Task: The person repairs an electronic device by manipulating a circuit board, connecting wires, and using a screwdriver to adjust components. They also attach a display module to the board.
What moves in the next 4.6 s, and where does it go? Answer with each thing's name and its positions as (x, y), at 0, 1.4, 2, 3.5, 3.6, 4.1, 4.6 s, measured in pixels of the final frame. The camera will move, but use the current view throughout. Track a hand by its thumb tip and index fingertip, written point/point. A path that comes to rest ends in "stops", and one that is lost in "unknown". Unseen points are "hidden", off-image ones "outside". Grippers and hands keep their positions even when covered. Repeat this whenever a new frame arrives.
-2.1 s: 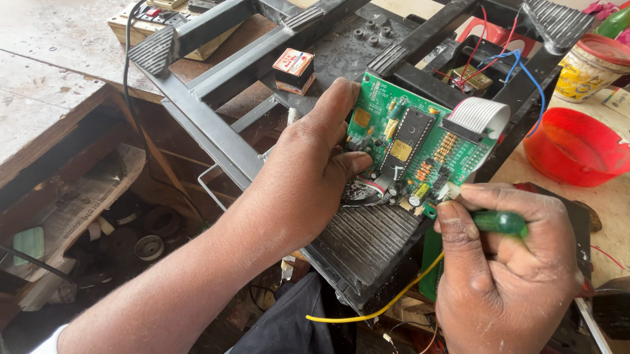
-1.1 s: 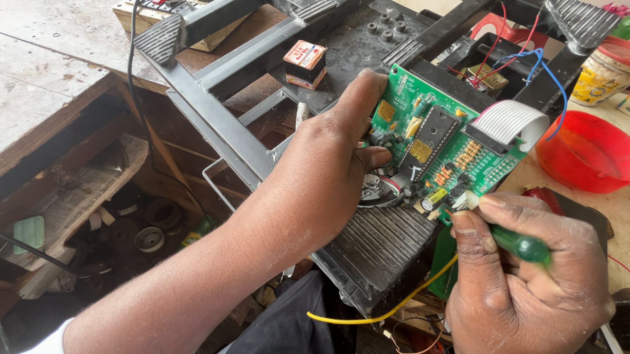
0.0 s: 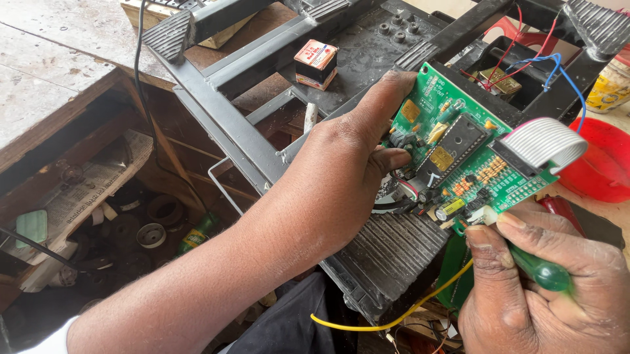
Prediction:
green circuit board with ribbon cable: (461, 152) (462, 150) (464, 151) (432, 148) (429, 148) (426, 146) (423, 146)
green-handled screwdriver: (537, 269) (546, 254) (550, 250) outside outside outside outside
left hand: (396, 152)/(413, 77) (398, 156)/(408, 76) (397, 157)/(413, 84) (395, 159)/(400, 123) (393, 156)/(395, 125) (390, 150)/(391, 118) (385, 155)/(388, 119)
right hand: (486, 233)/(498, 224) (491, 217)/(531, 213) (490, 213)/(527, 217) outside outside outside outside

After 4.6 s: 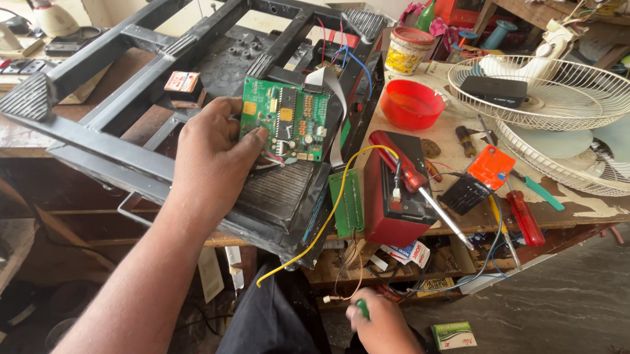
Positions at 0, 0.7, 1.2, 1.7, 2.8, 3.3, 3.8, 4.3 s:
green circuit board with ribbon cable: (285, 120) (283, 123) (280, 137) (287, 135) (290, 122) (297, 127) (298, 134) (270, 126)
green-handled screwdriver: (363, 308) (445, 123) (410, 142) (420, 140) outside (579, 15) (522, 54) (441, 83)
red, orange and grey wire harness with connector: hidden hidden hidden hidden (493, 15) (435, 75) (389, 109) (334, 131)
left hand: (264, 132)/(258, 110) (259, 140)/(251, 118) (252, 156)/(243, 132) (261, 156)/(249, 128) (269, 132)/(255, 110) (265, 115)/(263, 122) (264, 122)/(254, 118) (271, 145)/(263, 118)
right hand: (347, 308)/(350, 303) (435, 136)/(428, 130) (416, 154)/(411, 153) (426, 153)/(426, 150) (535, 7)/(539, 15) (511, 56)/(508, 50) (456, 91)/(455, 80) (393, 116)/(395, 108)

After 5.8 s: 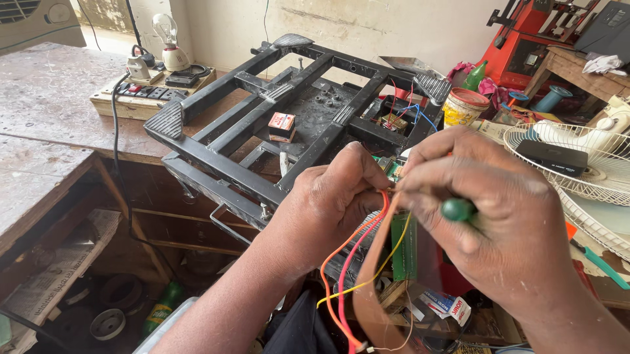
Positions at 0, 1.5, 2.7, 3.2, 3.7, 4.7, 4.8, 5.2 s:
green-handled screwdriver: (457, 209) (445, 195) (407, 177) (417, 184) (426, 181) (434, 184) stops
red, orange and grey wire harness with connector: (369, 231) (389, 179) (363, 179) (377, 191) (385, 186) (397, 188) stops
left hand: (391, 197)/(377, 179) (376, 172)/(373, 169) (353, 199)/(361, 154) (365, 199)/(366, 175) (367, 198)/(367, 176) stops
right hand: (410, 198)/(406, 192) (405, 191)/(402, 186) (393, 187)/(387, 173) (404, 187)/(391, 180) (400, 189)/(402, 181) (409, 188)/(408, 185) stops

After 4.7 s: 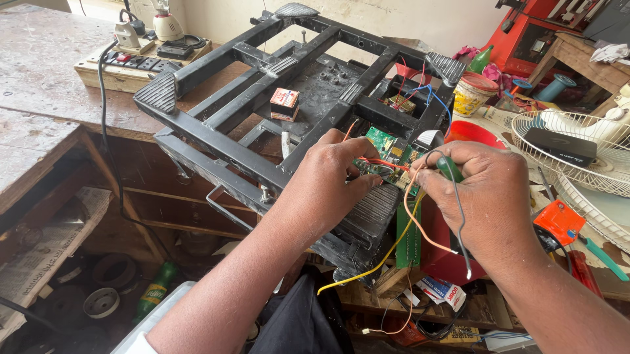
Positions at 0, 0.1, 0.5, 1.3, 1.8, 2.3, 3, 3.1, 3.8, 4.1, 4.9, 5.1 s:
green-handled screwdriver: (449, 169) (450, 168) (448, 169) (438, 175) (431, 172) (433, 175) (420, 197) (417, 200) (432, 197) (417, 222) (478, 233) (473, 242)
red, orange and grey wire harness with connector: (408, 172) (409, 172) (409, 171) (394, 178) (387, 176) (390, 183) (370, 194) (372, 196) (368, 194) (359, 193) (363, 199) (369, 211)
left hand: (381, 184)/(377, 158) (378, 183)/(375, 159) (380, 183)/(376, 158) (379, 184)/(376, 158) (379, 184)/(377, 158) (375, 184)/(373, 165) (360, 189)/(366, 174) (361, 186)/(368, 173) (336, 148)/(351, 141) (355, 146)/(362, 134) (356, 202)/(371, 174) (372, 232)/(387, 198)
right hand: (422, 172)/(421, 170) (423, 171)/(421, 170) (424, 173)/(417, 170) (416, 180)/(408, 172) (415, 177)/(408, 171) (417, 180)/(405, 174) (394, 199)/(386, 191) (397, 201)/(385, 192) (404, 199)/(395, 191) (384, 222)/(376, 186) (431, 226)/(430, 199) (421, 231)/(424, 173)

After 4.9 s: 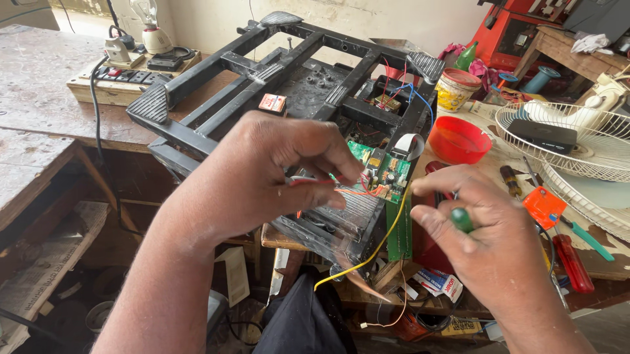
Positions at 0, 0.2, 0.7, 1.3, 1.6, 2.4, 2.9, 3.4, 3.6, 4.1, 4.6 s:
green-handled screwdriver: (461, 219) (454, 226) (459, 209) (456, 194) (457, 194) (468, 182) (424, 185) (438, 178) (443, 188) (449, 196) (464, 209)
red, orange and grey wire harness with connector: (349, 192) (356, 202) (367, 192) (380, 197) (379, 196) (380, 195) (368, 208) (372, 202) (372, 201) (373, 208) (372, 220)
left hand: (344, 195)/(355, 168) (359, 221)/(371, 189) (349, 194)/(356, 173) (321, 183)/(314, 160) (304, 199)/(306, 193) (342, 156)/(341, 149) (360, 172)/(363, 158) (373, 191)/(379, 70) (381, 188)/(376, 78) (367, 185)/(386, 146) (371, 201)/(373, 175)
right hand: (418, 216)/(415, 190) (407, 220)/(407, 166) (404, 196)/(414, 150) (400, 187)/(407, 158) (405, 184)/(413, 158) (412, 170)/(420, 141) (376, 190)/(371, 180) (389, 178)/(380, 163) (388, 182)/(379, 166) (384, 195)/(377, 181) (388, 205)/(380, 189)

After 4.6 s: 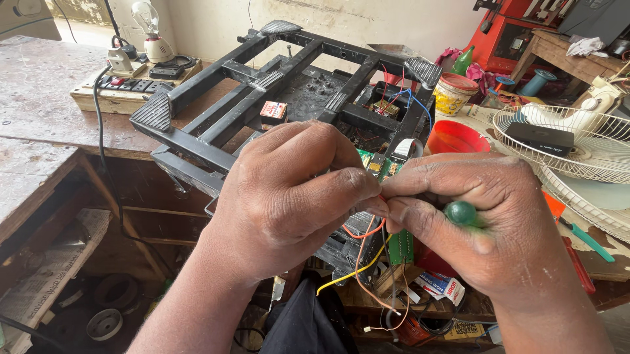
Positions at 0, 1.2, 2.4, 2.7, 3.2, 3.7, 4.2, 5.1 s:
green-handled screwdriver: (462, 214) (413, 195) (430, 193) (423, 197) (556, 162) (394, 310) (477, 299) (532, 299)
red, orange and grey wire harness with connector: (372, 226) (364, 223) (365, 222) (364, 225) (353, 206) (347, 200) (354, 194) hidden
left hand: (370, 208)/(372, 183) (371, 180)/(343, 179) (368, 187)/(358, 174) (370, 190)/(353, 185) (351, 178)/(333, 181) (309, 162)/(303, 164) (265, 162)/(255, 171) (394, 275)/(388, 262)
right hand: (387, 212)/(380, 196) (369, 197)/(370, 195) (385, 198)/(381, 194) (378, 203)/(375, 196) (495, 153)/(527, 97) (356, 310)/(352, 287) (435, 286)/(425, 286) (490, 278)/(472, 268)

